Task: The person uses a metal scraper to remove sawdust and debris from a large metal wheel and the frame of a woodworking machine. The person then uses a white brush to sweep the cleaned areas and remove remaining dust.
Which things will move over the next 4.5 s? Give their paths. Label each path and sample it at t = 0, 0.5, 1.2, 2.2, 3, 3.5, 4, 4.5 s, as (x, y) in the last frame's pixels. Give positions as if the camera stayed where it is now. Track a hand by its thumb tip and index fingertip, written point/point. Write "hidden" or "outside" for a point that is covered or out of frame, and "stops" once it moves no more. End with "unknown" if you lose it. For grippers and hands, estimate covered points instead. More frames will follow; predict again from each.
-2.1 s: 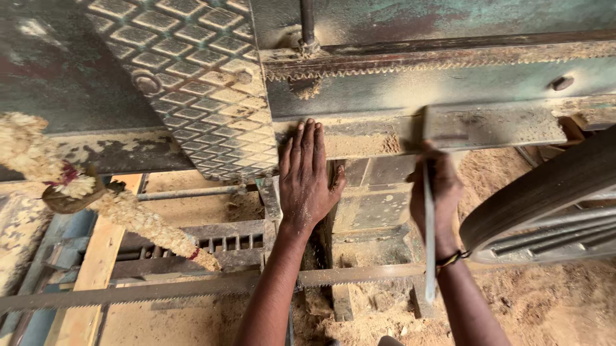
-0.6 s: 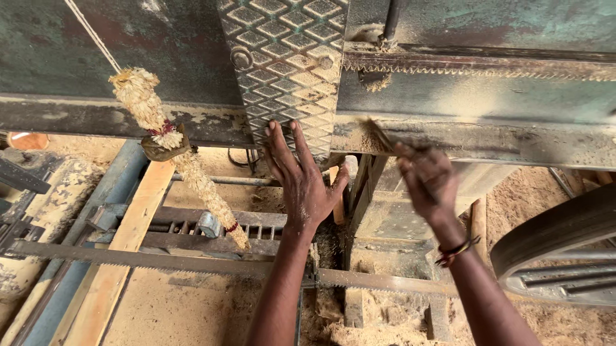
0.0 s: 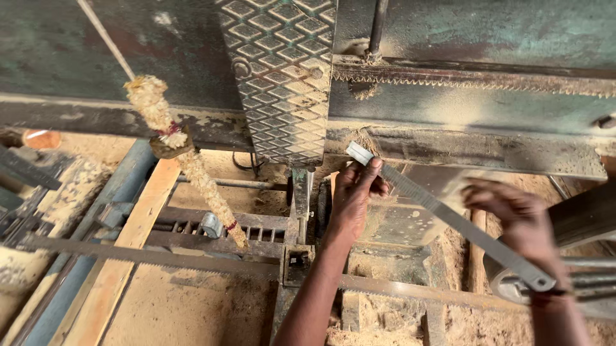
flat steel ruler used as a scraper: (450, 217) (448, 157) (387, 135) (386, 137) (421, 151) (417, 156) (427, 160) (456, 194)
left hand: (377, 163)/(381, 171) (369, 163)/(365, 150) (307, 157)/(260, 137) (314, 164)/(276, 133) (316, 167)/(278, 136) (322, 166)/(287, 135) (336, 167)/(321, 128) (356, 170)/(356, 135)
right hand: (479, 201)/(469, 187) (426, 142)/(417, 134) (354, 131)/(345, 119) (367, 146)/(345, 128) (405, 149)/(383, 139) (407, 158)/(378, 144) (423, 161)/(396, 150) (454, 189)/(450, 181)

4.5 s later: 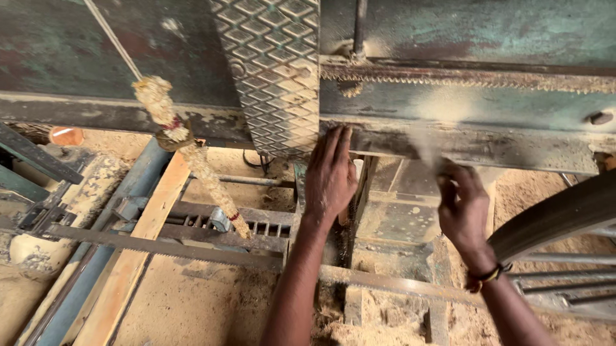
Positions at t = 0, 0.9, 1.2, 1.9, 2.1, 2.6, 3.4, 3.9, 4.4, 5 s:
flat steel ruler used as a scraper: (445, 183) (378, 179) (363, 172) (354, 173) (353, 180) (378, 182) (451, 197) (552, 179) (574, 172) (537, 161)
left hand: (346, 161)/(344, 127) (303, 160)/(317, 125) (308, 159)/(319, 122) (305, 163)/(322, 126) (310, 161)/(321, 123) (314, 162)/(323, 122) (372, 174)/(369, 134) (382, 176)/(373, 133) (384, 171)/(370, 127) (386, 167)/(374, 122)
right hand: (443, 178)/(439, 170) (375, 173)/(372, 168) (362, 173)/(363, 164) (355, 176)/(351, 168) (353, 179)/(343, 167) (373, 175)/(370, 174) (443, 192)/(437, 178) (496, 126)/(499, 121) (520, 117)/(526, 114) (491, 95)/(493, 97)

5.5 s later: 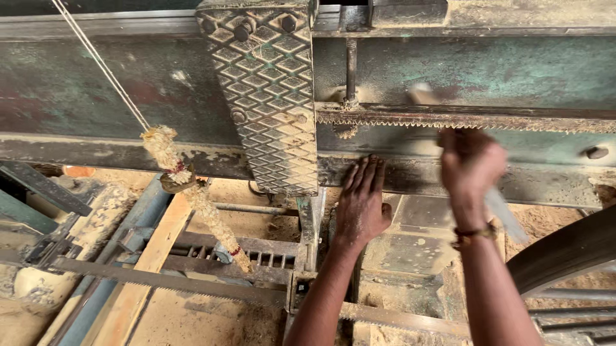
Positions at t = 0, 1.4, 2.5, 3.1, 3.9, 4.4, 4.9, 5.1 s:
flat steel ruler used as a scraper: (470, 165) (405, 172) (434, 177) (447, 191) (451, 193) (468, 195) (437, 206) (481, 191)
right hand: (449, 126)/(447, 131) (401, 142)/(398, 151) (440, 146)/(432, 149) (461, 154)/(449, 161) (489, 153)/(475, 162) (523, 155)/(507, 165) (490, 171)/(473, 176) (561, 147)/(537, 150)

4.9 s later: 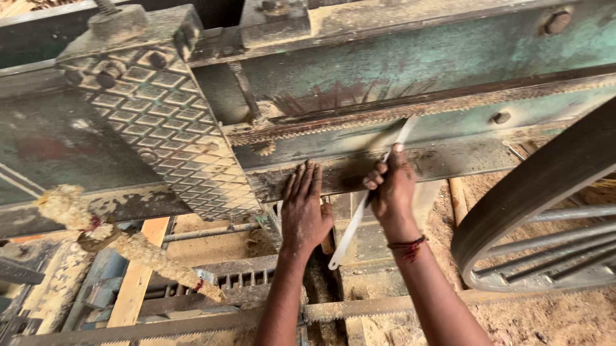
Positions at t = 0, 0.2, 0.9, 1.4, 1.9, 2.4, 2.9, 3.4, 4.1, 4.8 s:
flat steel ruler used as a scraper: (373, 190) (407, 168) (359, 175) (486, 205) (497, 212) (320, 191) (571, 152) outside (521, 205) (524, 201)
left hand: (323, 202)/(312, 164) (323, 203)/(311, 165) (341, 200)/(325, 191) (381, 147)/(393, 109) (454, 192)/(468, 183) (301, 206)/(293, 203) (311, 183)/(301, 172) (325, 184)/(314, 166) (320, 183)/(310, 163) (319, 183)/(309, 162)
right hand: (410, 149)/(396, 156) (459, 115)/(441, 122) (379, 166)/(369, 166) (513, 196)/(502, 197) (532, 193)/(531, 192) (338, 145)/(325, 148) (524, 124)/(528, 120) (569, 102)/(587, 114) (431, 126)/(436, 139) (455, 122)/(462, 143)

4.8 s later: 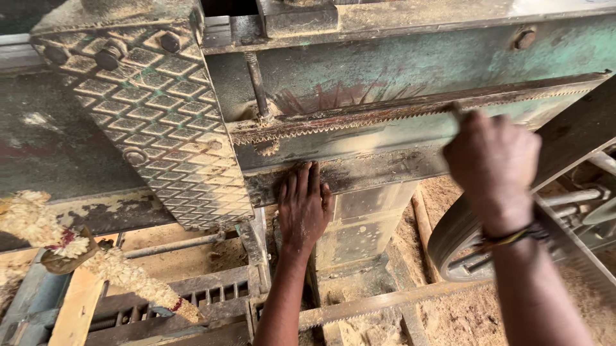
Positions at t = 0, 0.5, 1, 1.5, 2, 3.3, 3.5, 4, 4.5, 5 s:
flat steel ruler used as a scraper: (534, 202) (529, 160) (475, 127) (446, 140) (411, 145) (356, 164) (346, 162) (348, 174) (282, 216) (328, 231)
left hand: (324, 186)/(312, 164) (325, 185)/(312, 165) (325, 185)/(311, 162) (325, 183)/(311, 161) (326, 182)/(311, 161) (331, 190)/(314, 166) (332, 191)/(316, 168) (327, 199)/(323, 184) (234, 213)/(208, 190) (290, 233)/(280, 203)
right hand: (468, 127)/(473, 148) (453, 129)/(442, 127) (395, 115)/(389, 112) (368, 122)/(363, 120) (336, 124)/(345, 132) (272, 124)/(272, 125) (272, 134)/(271, 134) (274, 149)/(267, 156) (271, 164)/(263, 165) (293, 184)/(286, 186)

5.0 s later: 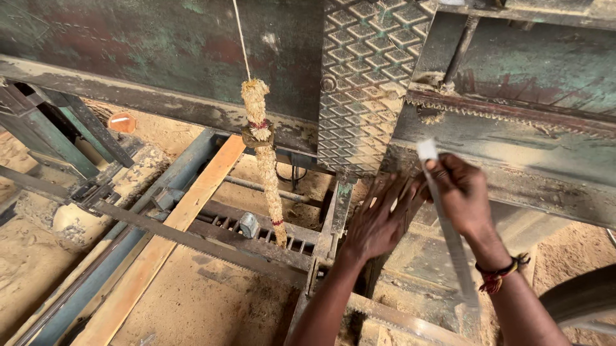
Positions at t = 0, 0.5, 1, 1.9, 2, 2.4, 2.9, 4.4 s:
flat steel ruler used as a scraper: (449, 221) (385, 201) (348, 191) (330, 219) (333, 236) (344, 237) (354, 234) (373, 235)
left hand: (404, 208)/(411, 175) (381, 181)/(396, 193) (360, 160)/(364, 153) (370, 185)/(368, 153) (363, 196)/(366, 170) (364, 191)/(366, 166) (372, 192)/(371, 161) (381, 191)/(380, 165)
right hand: (433, 162)/(422, 162) (378, 131)/(370, 140) (387, 137)/(378, 144) (463, 163)/(464, 162) (460, 165)/(463, 163) (464, 166)/(465, 165) (467, 168)/(467, 164) (463, 171)/(464, 165)

